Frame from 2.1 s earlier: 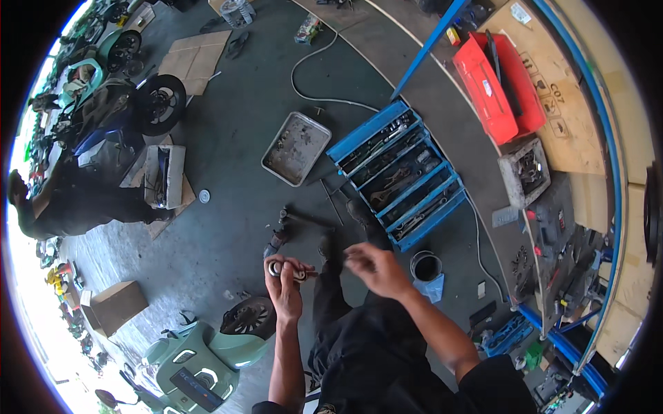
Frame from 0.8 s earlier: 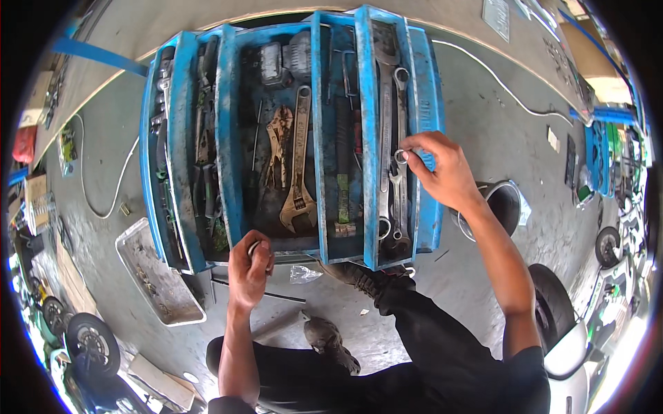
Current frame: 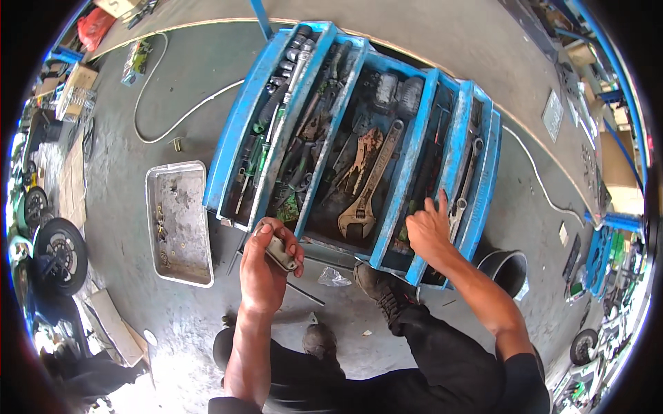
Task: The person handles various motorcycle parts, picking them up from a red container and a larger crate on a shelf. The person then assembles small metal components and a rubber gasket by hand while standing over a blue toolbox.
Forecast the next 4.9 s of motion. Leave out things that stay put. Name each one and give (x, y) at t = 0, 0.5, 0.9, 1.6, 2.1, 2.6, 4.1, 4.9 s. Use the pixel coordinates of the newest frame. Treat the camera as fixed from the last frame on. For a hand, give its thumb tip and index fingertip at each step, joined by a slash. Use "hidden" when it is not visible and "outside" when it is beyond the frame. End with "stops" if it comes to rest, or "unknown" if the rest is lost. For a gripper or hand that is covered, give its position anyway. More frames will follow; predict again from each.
oval metal footpeg plate with rubber insert: (278, 252) (309, 271) (256, 279) (208, 328) (187, 328) (187, 330) (204, 322) (205, 319)
silver metal footpeg bracket: hidden hidden hidden (210, 328) (164, 320) (208, 325) hidden hidden
small metal screw: hidden (390, 251) (296, 264) (203, 335) (203, 331) (203, 327) (206, 350) (197, 341)
left hand: (267, 223)/(281, 234) (279, 245)/(308, 250) (219, 263)/(254, 246) (173, 319)/(198, 304) (161, 321)/(191, 308) (162, 325)/(176, 318) (173, 319)/(196, 304) (176, 312)/(194, 303)
right hand: (418, 228)/(419, 230) (396, 255)/(390, 246) (297, 253)/(289, 246) (212, 335)/(192, 326) (171, 321)/(168, 312) (209, 327)/(195, 324) (215, 342)/(196, 346) (214, 338)/(189, 340)

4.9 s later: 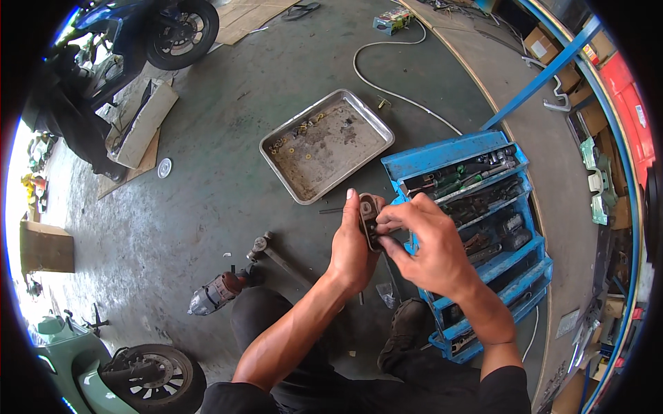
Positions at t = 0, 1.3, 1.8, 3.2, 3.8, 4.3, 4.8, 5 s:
oval metal footpeg plate with rubber insert: (369, 221) (366, 211) (372, 200) (393, 215) (397, 219) (389, 210) (364, 197) (375, 202)
silver metal footpeg bracket: hidden (392, 202) (412, 195) (413, 216) (410, 219) (399, 210) (375, 192) (384, 196)
left hand: (346, 190)/(381, 204) (331, 185)/(376, 194) (349, 184)/(380, 180) (402, 243)/(409, 189) (405, 247)/(411, 193) (391, 226)/(402, 184) (360, 199)/(385, 176) (368, 206)/(388, 179)
right hand: (390, 240)/(388, 220) (392, 210)/(388, 191) (417, 204)/(420, 170) (416, 227)/(426, 209) (413, 228)/(423, 213) (404, 221)/(406, 206) (394, 221)/(398, 191) (393, 223)/(394, 189)

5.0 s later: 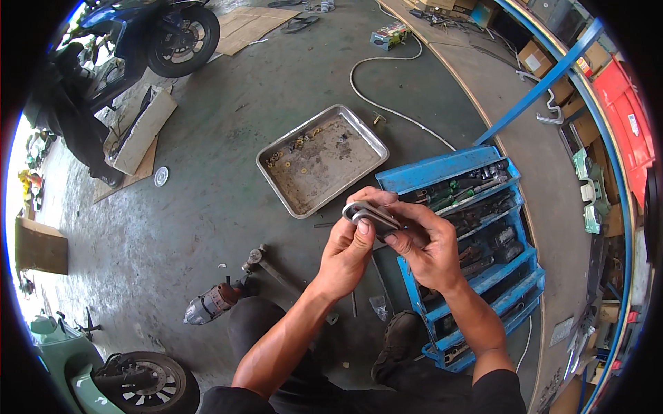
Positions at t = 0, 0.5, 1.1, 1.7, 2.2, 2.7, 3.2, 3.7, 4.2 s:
oval metal footpeg plate with rubber insert: (371, 218) (388, 218) (387, 212) (381, 214) (389, 220) (377, 217) (374, 219) (370, 216) (369, 213)
silver metal footpeg bracket: (379, 212) (390, 208) (394, 203) (394, 214) (414, 216) hidden hidden hidden hidden
left hand: (364, 222)/(384, 196) (385, 229)/(371, 195) (383, 224)/(371, 195) (389, 231)/(385, 195) (393, 235)/(389, 198) (372, 222)/(375, 189) (370, 223)/(373, 194) (365, 221)/(366, 192) (364, 218)/(364, 191)
right hand: (387, 238)/(389, 206) (407, 228)/(410, 194) (402, 227)/(412, 192) (401, 233)/(398, 204) (419, 228)/(419, 202) (408, 246)/(401, 223) (393, 251)/(395, 229) (390, 245)/(392, 233) (390, 240)/(391, 224)

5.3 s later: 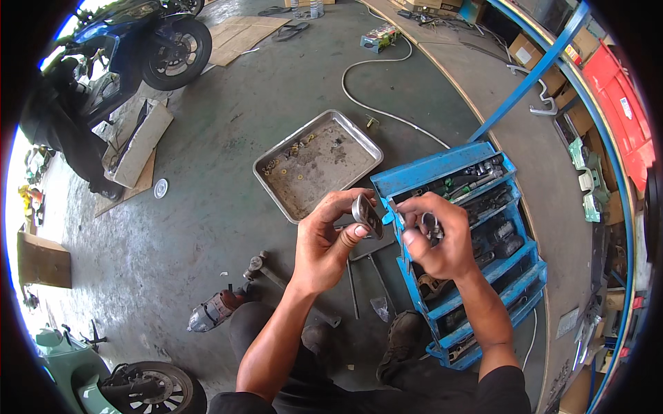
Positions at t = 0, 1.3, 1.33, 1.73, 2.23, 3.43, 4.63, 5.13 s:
oval metal footpeg plate with rubber insert: (367, 216) (376, 221) (375, 221) (377, 223) (380, 229) (384, 235) (378, 208) (380, 223)
silver metal footpeg bracket: (428, 225) (405, 229) (404, 229) (399, 228) (394, 232) (394, 235) (386, 199) (387, 212)
left hand: (372, 229)/(368, 196) (379, 235)/(379, 200) (379, 235)/(379, 200) (381, 239)/(381, 205) (383, 245)/(385, 210) (386, 247)/(387, 215) (355, 214)/(354, 192) (366, 231)/(361, 217)
right hand: (408, 231)/(402, 213) (398, 247)/(414, 222) (398, 246)/(413, 221) (396, 244)/(408, 223) (393, 248)/(407, 228) (390, 248)/(404, 235) (400, 214)/(397, 184) (398, 230)/(397, 194)

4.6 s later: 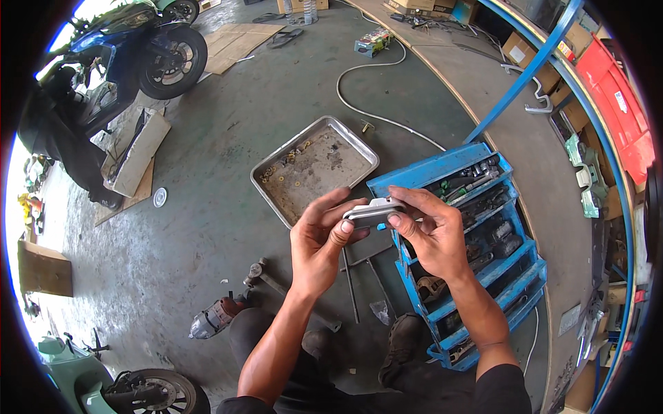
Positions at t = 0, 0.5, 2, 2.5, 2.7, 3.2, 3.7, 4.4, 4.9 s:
oval metal footpeg plate with rubber insert: (372, 214) (374, 228) (378, 222) (383, 225) (379, 226) (370, 242) (375, 251) (369, 256) (382, 273)
silver metal footpeg bracket: (380, 205) (381, 218) (381, 211) (383, 213) (381, 215) (377, 231) (380, 243) (375, 250) (386, 271)
left hand: (349, 220)/(348, 198) (360, 237)/(356, 224) (369, 235)/(359, 207) (371, 240)/(362, 213) (370, 242)/(360, 214) (371, 247)/(368, 221) (374, 254)/(373, 227) (369, 255)/(369, 237) (368, 277)/(380, 261)
right hand: (394, 219)/(391, 190) (392, 234)/(390, 199) (398, 222)/(396, 197) (400, 222)/(398, 198) (400, 223)/(396, 200) (394, 238)/(390, 216) (388, 252)/(393, 225) (389, 263)/(394, 237) (395, 283)/(400, 259)

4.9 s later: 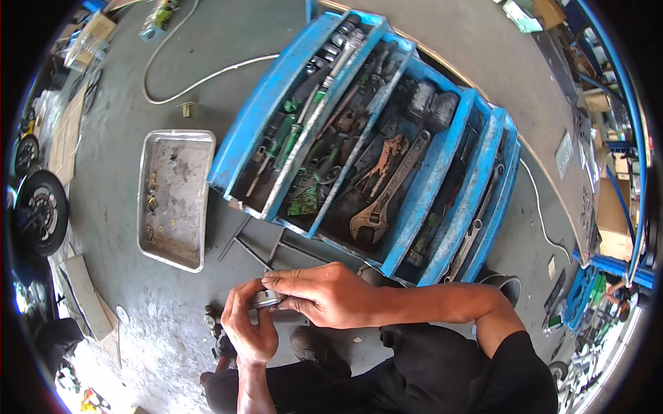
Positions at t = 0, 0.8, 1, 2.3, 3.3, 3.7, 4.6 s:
oval metal footpeg plate with rubber insert: (266, 302) (350, 278) (353, 279) (324, 276) (299, 283) (303, 291) (265, 303)
silver metal footpeg bracket: (269, 295) (356, 275) (359, 276) (331, 271) (304, 276) (307, 283) (268, 295)
left hand: (262, 307)/(259, 284) (342, 283)/(353, 269) (345, 283)/(356, 270) (321, 282)/(327, 266) (296, 291)/(297, 271) (299, 301)/(300, 277) (264, 311)/(257, 291)
right hand: (288, 305)/(267, 283) (442, 217)/(443, 208) (426, 222)/(430, 212) (437, 179)/(441, 171) (371, 202)/(367, 178) (337, 173)/(329, 145) (307, 215)/(310, 206)

